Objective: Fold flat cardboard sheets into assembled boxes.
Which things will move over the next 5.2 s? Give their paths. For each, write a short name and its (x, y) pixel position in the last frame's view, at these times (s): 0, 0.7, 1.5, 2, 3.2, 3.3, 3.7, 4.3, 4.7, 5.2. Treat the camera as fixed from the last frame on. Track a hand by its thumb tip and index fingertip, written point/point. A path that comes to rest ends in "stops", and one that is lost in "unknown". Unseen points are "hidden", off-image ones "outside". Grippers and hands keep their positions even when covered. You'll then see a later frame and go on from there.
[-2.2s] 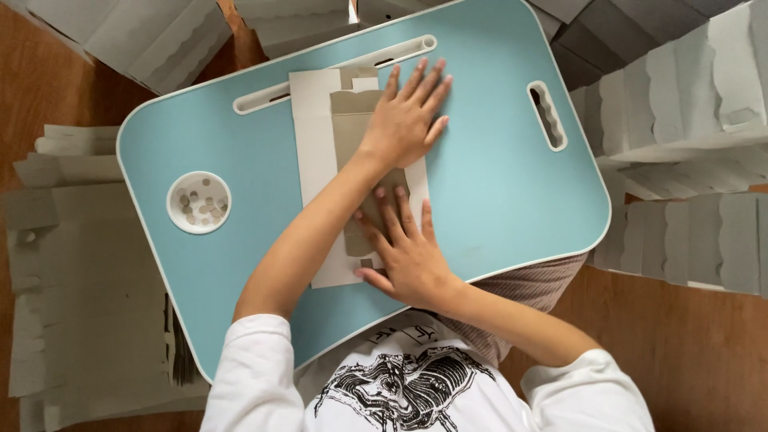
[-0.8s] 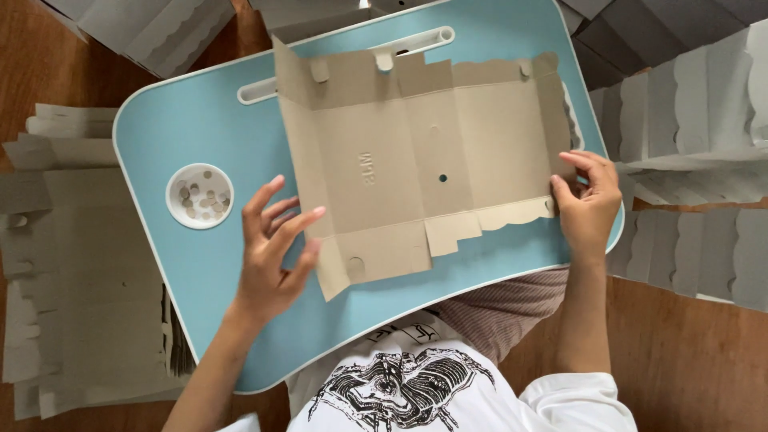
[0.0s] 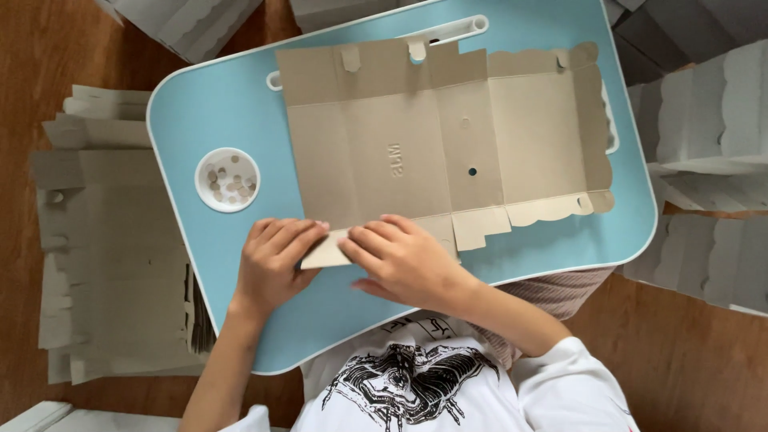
brown and white cardboard box blank: (444, 154) (451, 154) (451, 166) (453, 159) (461, 160) (460, 159) (461, 160) (463, 164) stops
left hand: (329, 250)/(326, 229) (331, 233)/(330, 202) (341, 156)/(296, 103) (306, 118)/(299, 82) (356, 188)/(357, 148) (355, 197)/(355, 155) (352, 127)/(345, 105) (375, 87)/(368, 57) (382, 128)/(387, 131) (399, 152)/(395, 133)
right hand: (349, 284)/(341, 242) (324, 270)/(328, 191) (348, 309)/(328, 249) (353, 283)/(334, 242) (356, 283)/(337, 246) stops

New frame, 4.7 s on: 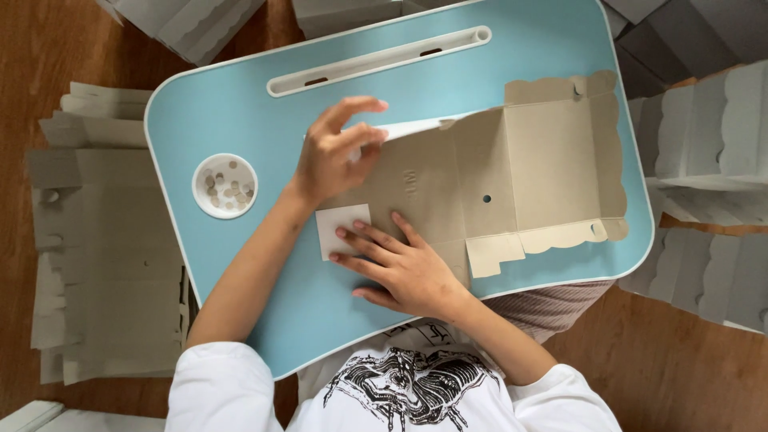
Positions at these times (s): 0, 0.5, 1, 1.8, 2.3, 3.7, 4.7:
brown and white cardboard box blank: (466, 178) (463, 178) (465, 181) (472, 177) (477, 168) (489, 152) (486, 152)
left hand: (379, 136)/(384, 140) (396, 160)/(392, 141) (465, 148)/(435, 87) (398, 159)/(400, 118) (375, 184)/(353, 158) (404, 198)/(378, 171) (401, 200)/(381, 165)
right hand: (352, 290)/(332, 255) (353, 289)/(331, 259) (354, 290)/(334, 261) (359, 287)/(342, 254) (377, 275)/(366, 238) (358, 147)/(329, 134) (360, 140)/(329, 136)

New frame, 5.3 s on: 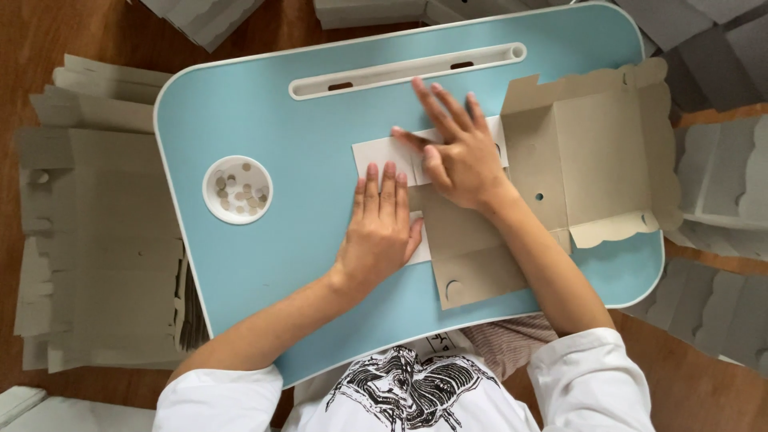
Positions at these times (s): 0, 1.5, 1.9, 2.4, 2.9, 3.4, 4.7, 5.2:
left hand: (420, 217)/(402, 177) (419, 219)/(408, 151) (421, 216)/(402, 152) (420, 216)/(405, 148) (422, 220)/(433, 160) (422, 220)/(434, 163) (436, 223)/(429, 163) (440, 221)/(429, 161)
right hand: (427, 150)/(390, 136) (438, 160)/(425, 118) (470, 144)/(444, 114) (455, 154)/(443, 115) (420, 205)/(422, 171) (479, 325)/(468, 261) (400, 300)/(391, 275) (439, 287)/(430, 260)

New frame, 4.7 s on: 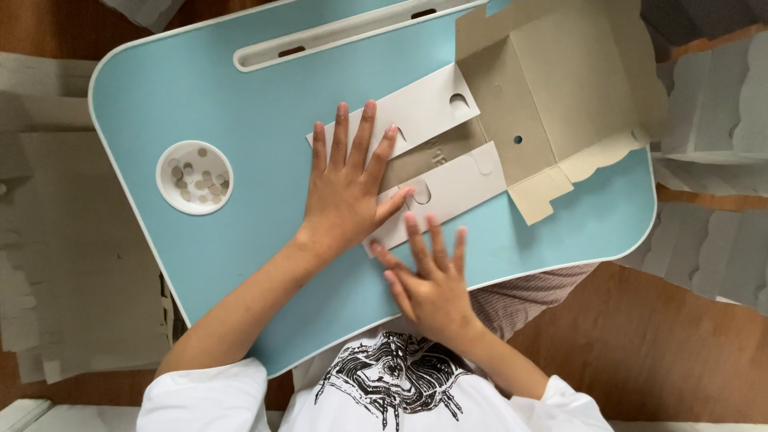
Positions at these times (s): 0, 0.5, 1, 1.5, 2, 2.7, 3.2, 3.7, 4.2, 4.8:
left hand: (412, 191)/(396, 127) (416, 189)/(396, 125) (417, 186)/(393, 124) (417, 187)/(396, 125) (430, 198)/(388, 133) (430, 196)/(387, 134) (428, 198)/(387, 133) (426, 199)/(385, 135) (426, 198)/(385, 135) (421, 207)/(382, 132)
right hand: (383, 276)/(371, 251) (422, 258)/(409, 231) (375, 278)/(370, 252) (430, 255)/(408, 230) (429, 251)/(413, 225) (416, 252)/(417, 219) (488, 216)/(484, 186) (440, 236)/(430, 208) (431, 242)/(431, 209) (369, 286)/(353, 263)

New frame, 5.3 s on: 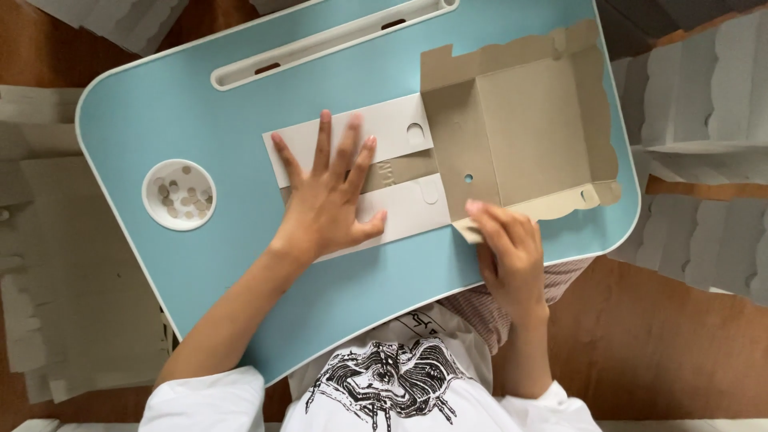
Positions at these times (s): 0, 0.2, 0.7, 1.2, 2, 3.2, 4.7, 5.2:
brown and white cardboard box blank: (446, 158) (454, 160) (461, 148) (449, 144) (453, 146) (454, 148) (432, 153) (437, 149)
left hand: (385, 214)/(372, 139) (404, 216)/(384, 137) (440, 215)/(442, 130) (439, 220)/(448, 155) (444, 220)/(468, 168) (446, 222)/(469, 170) (421, 230)/(430, 188) (439, 235)/(434, 182)
right hand: (487, 234)/(474, 208) (468, 204)/(468, 168) (433, 209)/(458, 148) (464, 220)/(464, 179) (510, 195)/(502, 162) (505, 193)/(503, 159) (408, 138)/(398, 110) (392, 128)/(375, 105)

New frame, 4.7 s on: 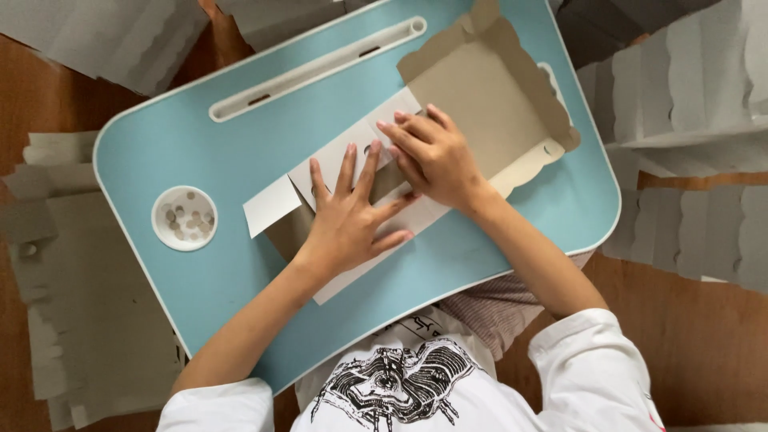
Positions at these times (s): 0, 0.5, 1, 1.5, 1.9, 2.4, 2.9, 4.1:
brown and white cardboard box blank: (414, 162) (419, 158) (418, 155) (417, 156) (418, 156) (416, 159) (392, 177) (358, 185)
left hand: (410, 235)/(416, 195) (428, 239)/(420, 189) (431, 240)/(436, 179) (428, 240)/(428, 186) (430, 240)/(436, 182) (430, 240)/(438, 179) (380, 243)/(394, 205) (401, 215)/(385, 131)
right hand: (390, 150)/(379, 125) (374, 142)/(359, 122) (417, 107)/(401, 87) (376, 149)/(363, 123) (423, 102)/(405, 84) (409, 137)/(384, 108) (411, 199)/(386, 152) (435, 227)/(436, 206)

